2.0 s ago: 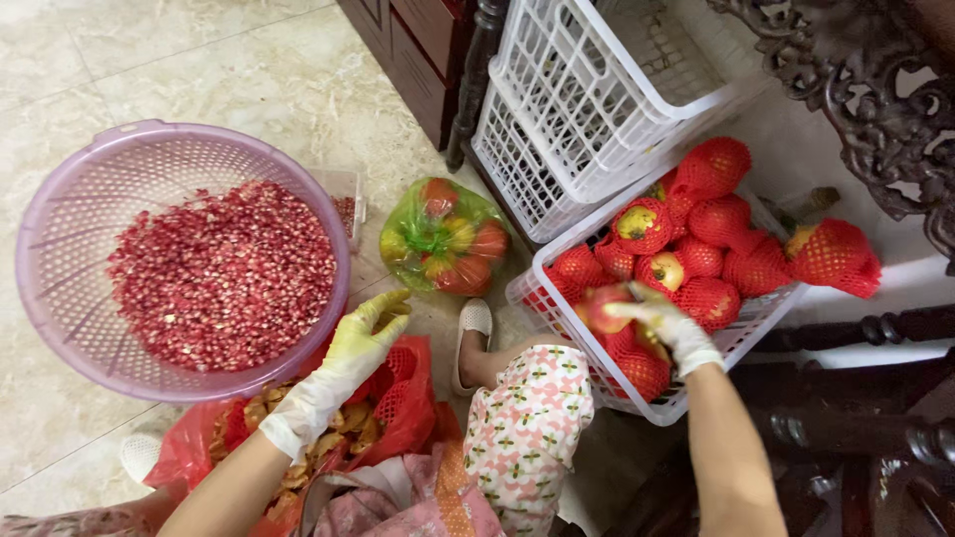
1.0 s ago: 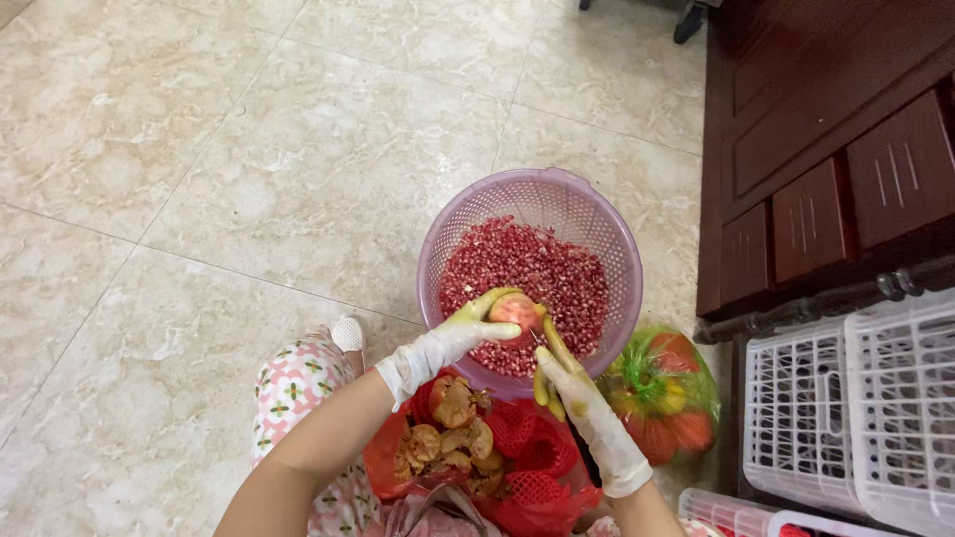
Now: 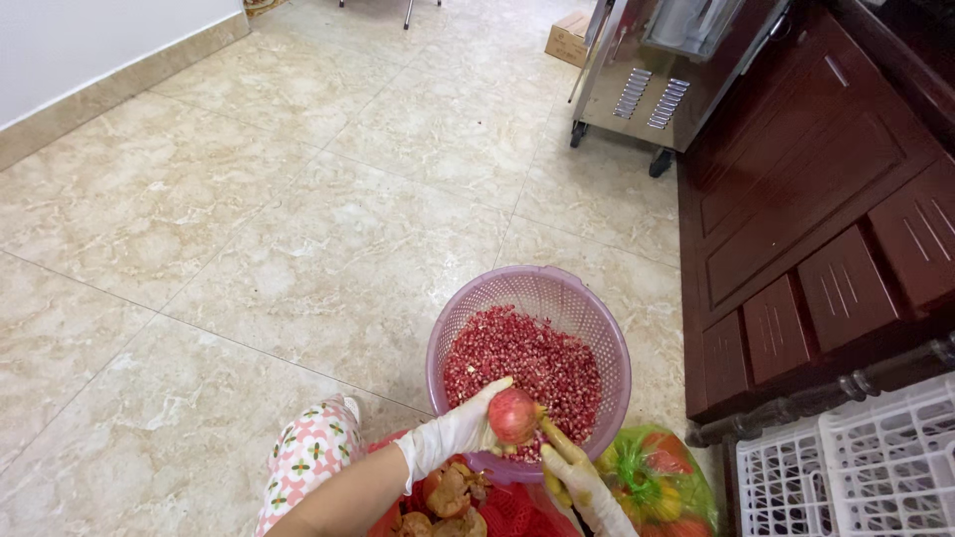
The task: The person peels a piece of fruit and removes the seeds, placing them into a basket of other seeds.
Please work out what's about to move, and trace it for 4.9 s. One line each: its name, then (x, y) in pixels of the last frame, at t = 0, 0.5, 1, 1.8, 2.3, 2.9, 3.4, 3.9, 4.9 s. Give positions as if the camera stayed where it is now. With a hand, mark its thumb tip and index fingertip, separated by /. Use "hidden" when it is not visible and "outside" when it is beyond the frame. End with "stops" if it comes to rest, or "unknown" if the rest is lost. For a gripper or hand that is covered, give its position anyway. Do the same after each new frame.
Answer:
pomegranate: (512, 415) (509, 412) (505, 435) (503, 413) (492, 392) (510, 409) stops
black-handled knife: (575, 507) (555, 472) (537, 439) (568, 495) (552, 469) (533, 441) (555, 509) (543, 517) (556, 491)
left hand: (509, 375)/(540, 415) (511, 396)/(520, 392) (513, 407)/(522, 415) (497, 417)/(507, 388) (490, 399)/(492, 366) (515, 436)/(515, 388) (513, 429)/(504, 388) (521, 439)/(505, 398) (510, 431)/(515, 390)
right hand: (544, 448)/(542, 420) (539, 449)/(538, 419) (529, 453)/(533, 426) (582, 422)/(566, 462) (489, 513)/(483, 494) (521, 445)/(537, 410) (534, 430)/(532, 412) (530, 424)/(531, 405) (547, 425)/(534, 428)

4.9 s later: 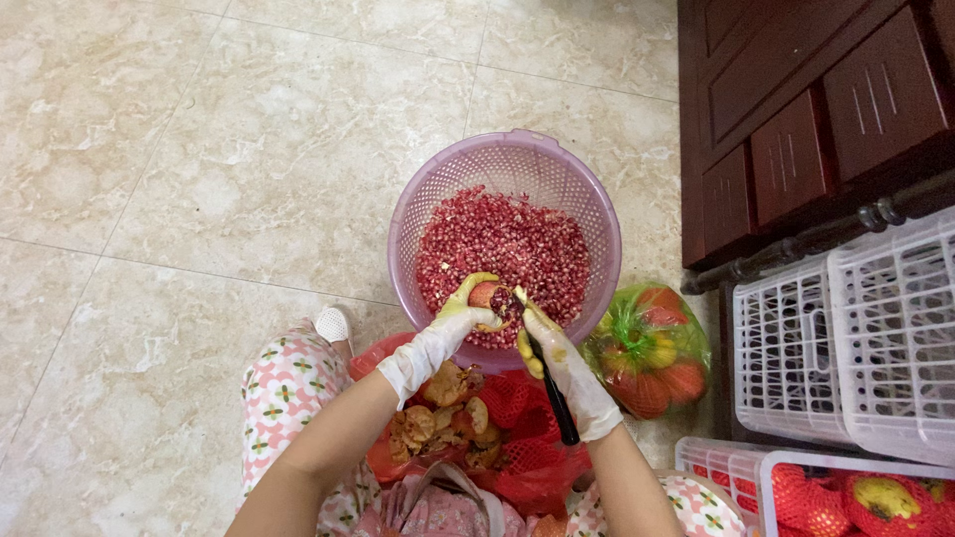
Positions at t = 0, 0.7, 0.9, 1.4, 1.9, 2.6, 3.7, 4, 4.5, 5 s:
pomegranate: (489, 300) (464, 288) (457, 285) (457, 285) (463, 271) (499, 292) stops
black-handled knife: (548, 376) (546, 366) (544, 374) (543, 376) (548, 390) (557, 411) (551, 404) stops
small pomegranate end slice: hidden (528, 291) (510, 300) (515, 309) hidden hidden hidden hidden hidden hidden
left hand: (497, 322)/(498, 280) (503, 313)/(493, 261) (522, 316)/(525, 291) (504, 308)/(508, 299) (478, 294)/(455, 257) (512, 292)/(507, 269) (515, 286)/(508, 260) (498, 270)/(503, 264) (497, 267)/(498, 263) (507, 280)/(503, 259)
right hand: (532, 314)/(519, 318) (543, 297)/(533, 334) (531, 311)/(524, 349) (535, 316)/(524, 344) (491, 397)/(490, 372) (522, 335)/(523, 303) (524, 328)/(517, 303) (514, 334)/(520, 300) (528, 341)/(534, 306) (520, 329)/(524, 296)

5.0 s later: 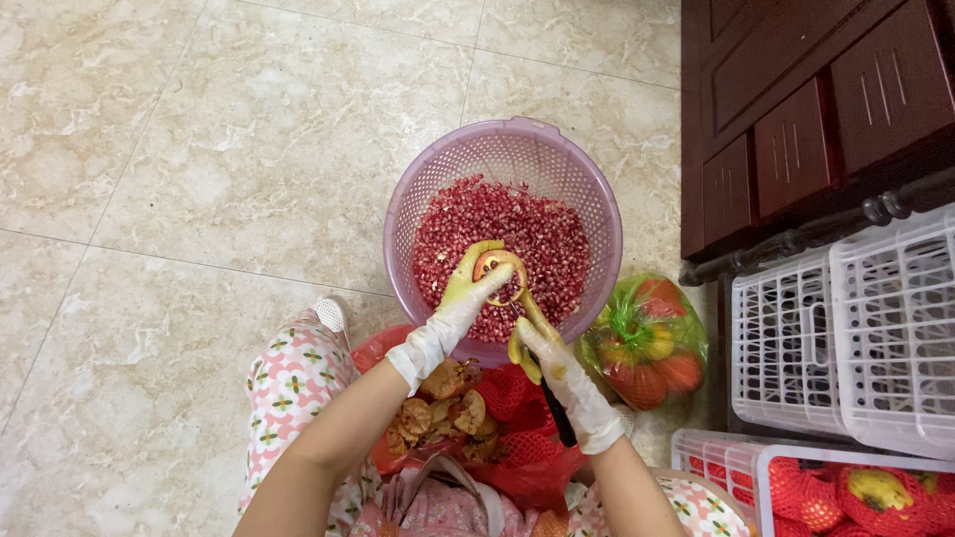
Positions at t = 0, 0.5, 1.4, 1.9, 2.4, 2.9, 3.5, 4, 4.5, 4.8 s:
black-handled knife: (548, 391) hidden hidden (546, 392) hidden hidden hidden (521, 363) (514, 359) (530, 337)
left hand: (506, 270)/(501, 250) (491, 258)/(511, 290) (491, 262)/(504, 275) (499, 261)/(485, 251) (497, 262)/(501, 261) (485, 258)/(483, 252) (482, 262)/(500, 277) (518, 276)/(502, 263) (495, 267)/(491, 267) (475, 251)/(488, 259)
right hand: (520, 321)/(523, 287) (518, 333)/(525, 291) (514, 331)/(523, 287) (516, 327)/(518, 294) (514, 329)/(522, 285) (509, 328)/(519, 289) (511, 334)/(524, 287) (530, 273)/(512, 288) (509, 272)/(505, 287) (517, 282)/(509, 289)

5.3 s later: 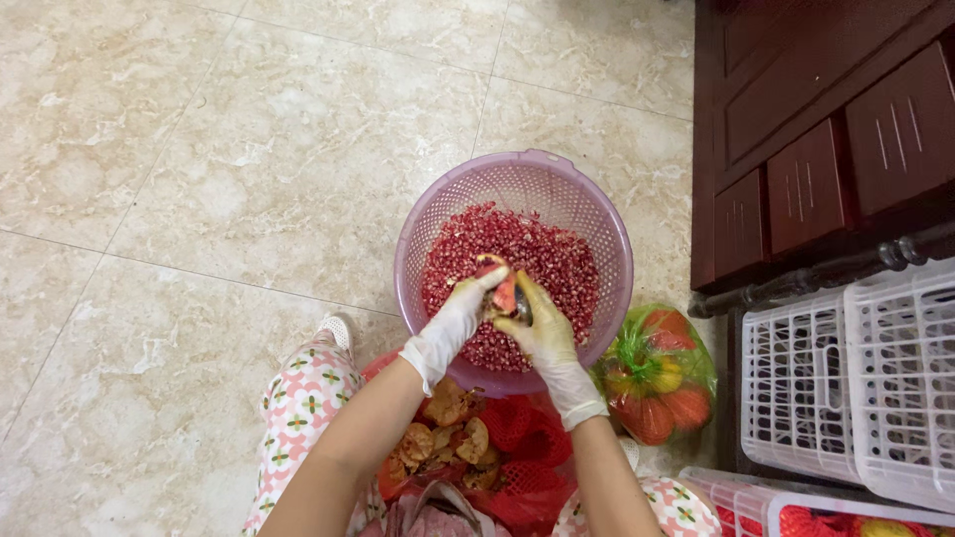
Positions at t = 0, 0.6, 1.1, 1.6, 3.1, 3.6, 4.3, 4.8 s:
pomegranate: (498, 286) (505, 270) (514, 268) (522, 259) (528, 251) (528, 251) (526, 253) (501, 272)
black-handled knife: (522, 309) (538, 294) (566, 307) (529, 311) (551, 310) (562, 293) (537, 358) (622, 317)
pomegranate rind wedge: hidden hidden hidden hidden (497, 294) (537, 316) (503, 398) hidden
left hand: (504, 267)/(509, 272) (493, 258)/(503, 263) (512, 268)/(520, 262) (507, 254)/(518, 257) (485, 285)/(492, 275) (524, 307)/(525, 283) (518, 272)/(518, 264) (502, 267)/(501, 260)
right hand: (494, 318)/(524, 270) (527, 317)/(525, 294) (544, 337)/(556, 313) (533, 333)/(524, 333) (527, 350)/(525, 347) (539, 307)/(549, 308) (532, 392)/(531, 383) (607, 343)/(603, 336)

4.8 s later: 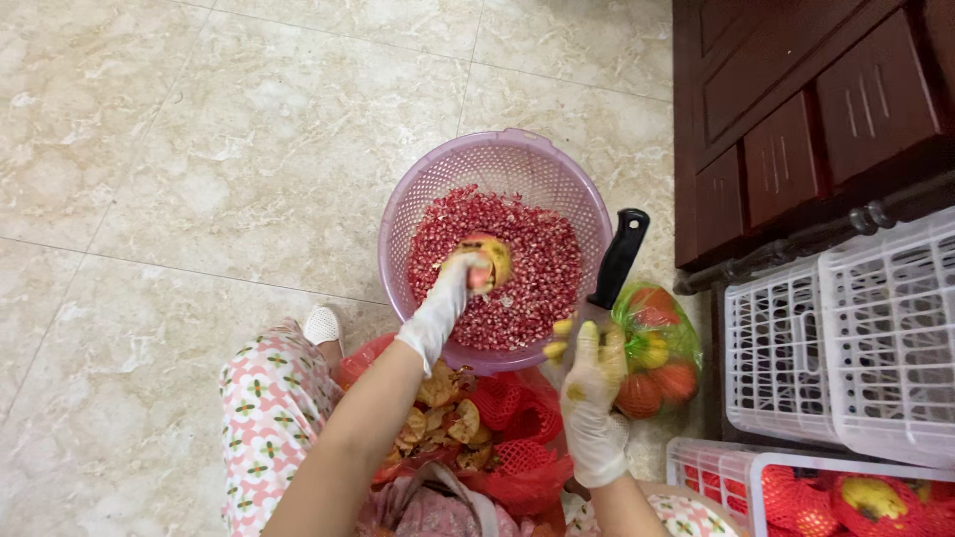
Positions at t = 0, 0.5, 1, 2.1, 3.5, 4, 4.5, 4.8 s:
black-handled knife: (600, 301) (496, 321) (531, 312) (565, 298) (508, 304) (497, 322) (525, 304) (506, 304)
left hand: (483, 259)/(483, 252) (487, 260)/(495, 261) (492, 266)/(506, 260) (486, 261)/(494, 263) (476, 261)/(494, 252) (481, 278)/(498, 264) (490, 256)/(496, 258) (481, 255)/(488, 252)
right hand: (587, 327)/(582, 321) (503, 337)/(494, 338) (521, 333)/(511, 326) (537, 321)/(528, 319) (509, 331)/(500, 335) (503, 337)/(491, 340) (520, 324)/(508, 317) (520, 325)/(509, 324)

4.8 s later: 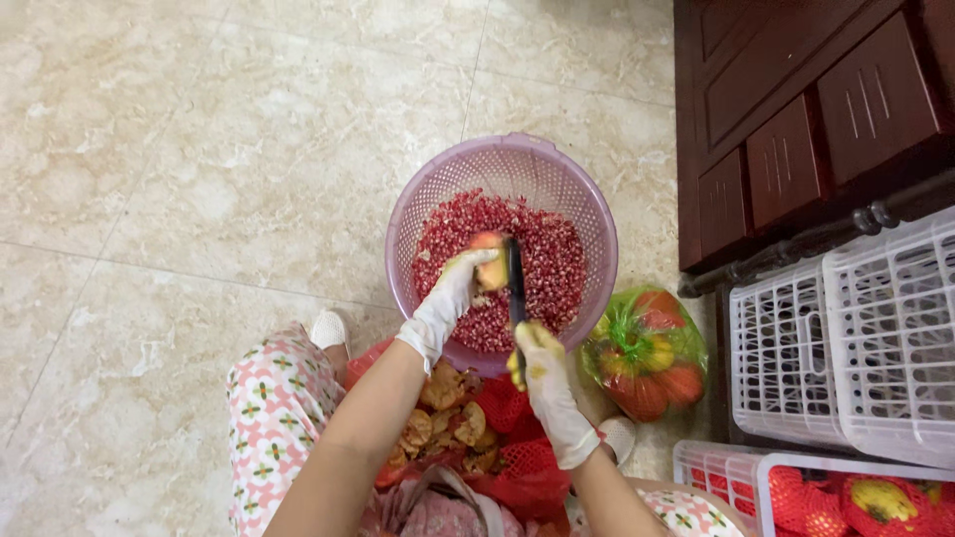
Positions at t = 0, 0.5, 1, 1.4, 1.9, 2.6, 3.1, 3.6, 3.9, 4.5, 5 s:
black-handled knife: (516, 301) (507, 310) (537, 289) (493, 317) (534, 300) (516, 307) (502, 311) (548, 287) (545, 294) (525, 301) (531, 297)
left hand: (491, 253)/(497, 251) (473, 256)/(482, 256) (478, 258)/(488, 256) (476, 258)/(486, 256) (480, 269)/(488, 262) (490, 252)/(494, 248) (479, 255)/(490, 257) (481, 255)/(491, 255) (481, 259)/(489, 254) (483, 269)/(491, 256) (490, 294)/(495, 288)
right hand: (531, 321)/(519, 321) (513, 331)/(505, 337) (522, 324)/(513, 326) (503, 332)/(495, 334) (515, 332)/(505, 332) (529, 325)/(514, 325) (512, 334)/(503, 332) (523, 330)/(517, 335) (520, 336)/(514, 341) (515, 335)/(507, 332) (540, 330)/(525, 332)

